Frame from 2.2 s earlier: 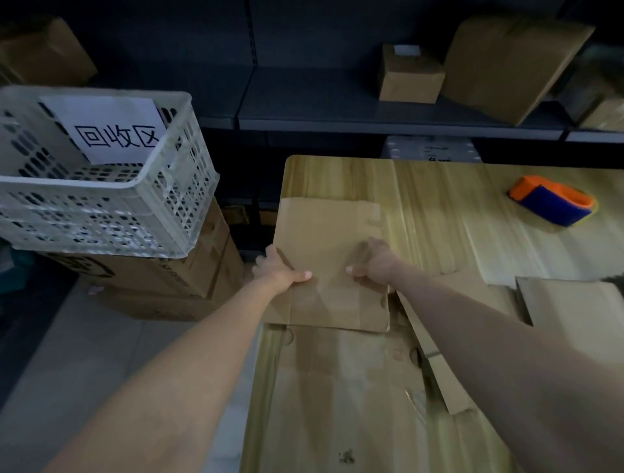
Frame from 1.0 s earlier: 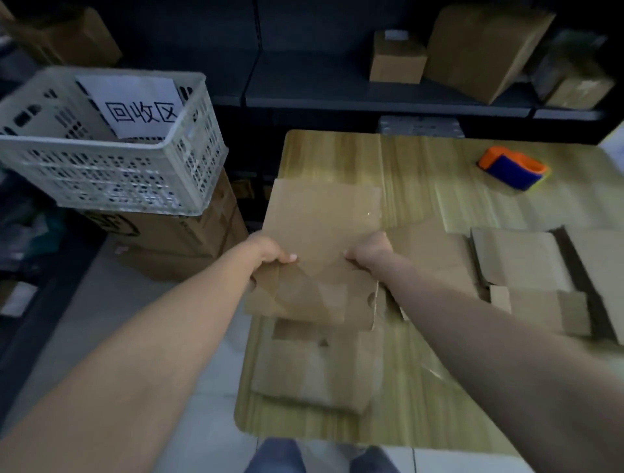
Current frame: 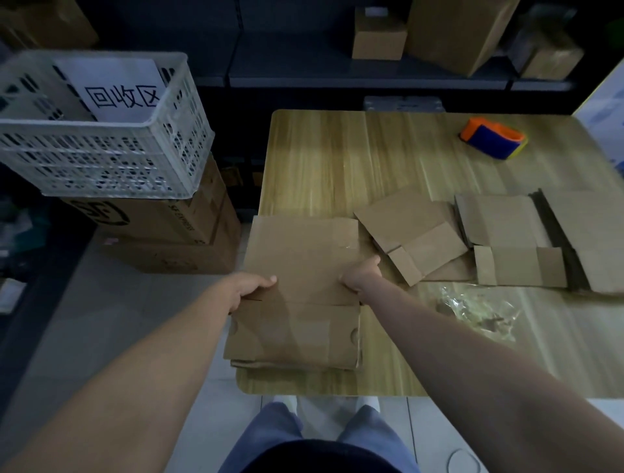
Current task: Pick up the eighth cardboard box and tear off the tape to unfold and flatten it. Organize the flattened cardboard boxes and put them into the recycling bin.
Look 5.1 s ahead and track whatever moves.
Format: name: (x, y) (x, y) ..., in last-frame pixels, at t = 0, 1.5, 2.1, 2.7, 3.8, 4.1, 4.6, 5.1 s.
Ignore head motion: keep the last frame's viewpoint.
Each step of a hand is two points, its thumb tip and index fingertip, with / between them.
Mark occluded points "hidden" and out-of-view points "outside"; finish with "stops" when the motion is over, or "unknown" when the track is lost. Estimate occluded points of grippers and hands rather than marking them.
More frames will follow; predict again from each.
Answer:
large flattened cardboard box with notches: (299, 291) (351, 204) (446, 220) (456, 220) (497, 226) (506, 227) (501, 230) (546, 203)
flattened brown cardboard stack: (587, 239) (587, 239) (587, 239) (587, 239) (559, 248) (571, 244) (569, 242) outside
left hand: (280, 284)/(267, 293) (330, 197)/(309, 205) (433, 211)/(411, 216) (435, 210)/(434, 217) (492, 212)/(466, 216) (499, 212)/(469, 216) (497, 215)/(463, 220) (532, 190)/(507, 199)
right hand: (342, 277)/(366, 261) (457, 195)/(459, 200) (576, 232)/(589, 238) (590, 240)/(602, 243) outside outside outside outside

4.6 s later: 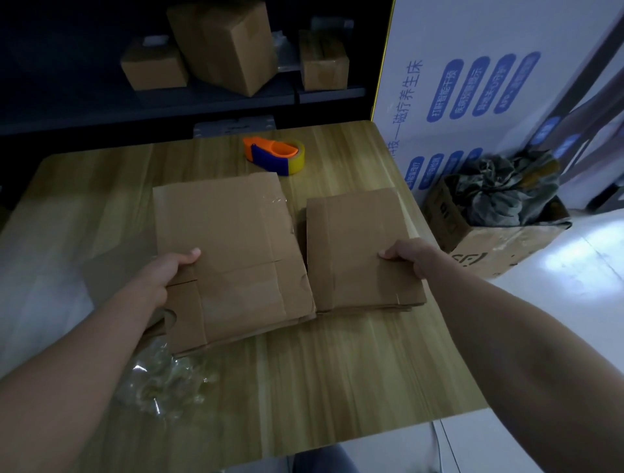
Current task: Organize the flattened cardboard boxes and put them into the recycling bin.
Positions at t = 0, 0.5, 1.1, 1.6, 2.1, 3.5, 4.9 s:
large flattened cardboard box with notches: (232, 260) (235, 229) outside outside outside outside hidden
flattened brown cardboard stack: (361, 251) (378, 207) outside outside outside outside outside
left hand: (202, 250)/(192, 256) (181, 225)/(183, 234) outside outside outside outside unknown
right hand: (376, 257)/(390, 256) (405, 209)/(417, 208) outside/(20, 164) outside outside outside outside

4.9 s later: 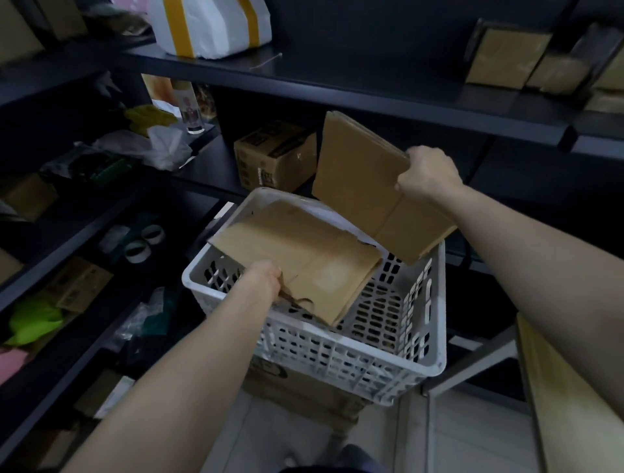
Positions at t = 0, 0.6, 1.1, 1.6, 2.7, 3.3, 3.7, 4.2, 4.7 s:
large flattened cardboard box with notches: hidden (304, 278) (307, 295) (309, 313) (309, 313) hidden hidden hidden hidden
flattened brown cardboard stack: (378, 187) (388, 205) (380, 219) (370, 225) (286, 240) (305, 285) (310, 286) (312, 291) (300, 276)
right hand: (405, 180)/(403, 171) (400, 199)/(406, 169) (392, 214)/(395, 190) (384, 221)/(388, 193) (338, 222)/(368, 218) (344, 275)/(352, 281) (346, 280)/(352, 282) (344, 284)/(367, 279) (357, 259)/(360, 255)

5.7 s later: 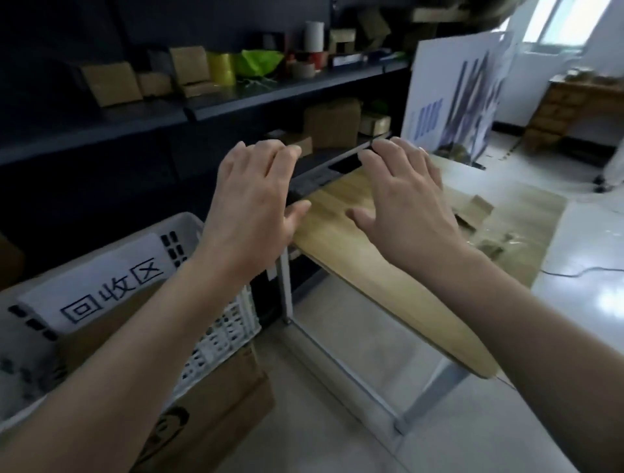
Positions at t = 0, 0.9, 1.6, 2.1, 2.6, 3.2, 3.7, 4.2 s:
small flattened cardboard box: hidden (444, 225) (444, 225) (444, 225) (430, 228) (440, 223) stops
small flattened cardboard box: hidden hidden (447, 231) (447, 231) (447, 231) (447, 231) (447, 231) (411, 224)
small flattened cardboard box with slit: (468, 212) (468, 212) (468, 212) (468, 212) (468, 212) (446, 216) (454, 190) (447, 199)
left hand: (303, 206)/(289, 151) (555, 187)/(539, 155) (513, 180)/(493, 168) (459, 222)/(438, 226) (424, 234)/(418, 244) (432, 233)/(425, 242) (426, 224)/(419, 235) (434, 223)/(415, 236)
right hand: (349, 209)/(361, 149) (603, 182)/(611, 145) (535, 154)/(528, 139) (486, 180)/(475, 171) (467, 191)/(461, 181) (456, 207)/(452, 207) (462, 178)/(458, 180) (454, 186)/(451, 188)

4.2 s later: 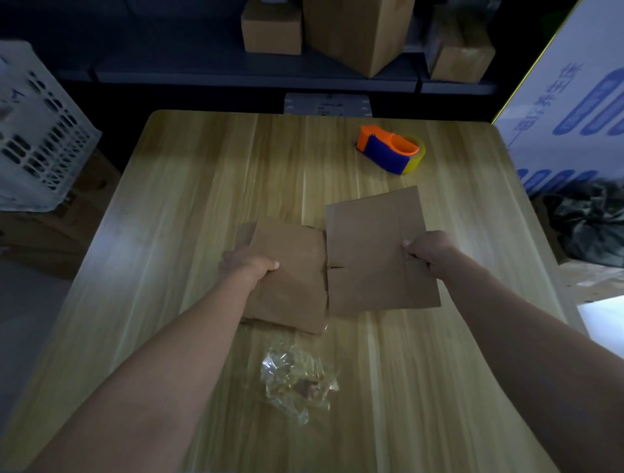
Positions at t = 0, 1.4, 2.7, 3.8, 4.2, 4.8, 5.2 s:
small flattened cardboard box: (283, 275) (33, 277) outside outside outside outside outside
small flattened cardboard box with slit: (380, 254) (179, 236) outside outside outside outside outside
left hand: (280, 264)/(247, 257) outside/(4, 271) outside outside outside outside outside
right hand: (402, 244)/(408, 244) (186, 211)/(200, 210) outside outside outside outside outside

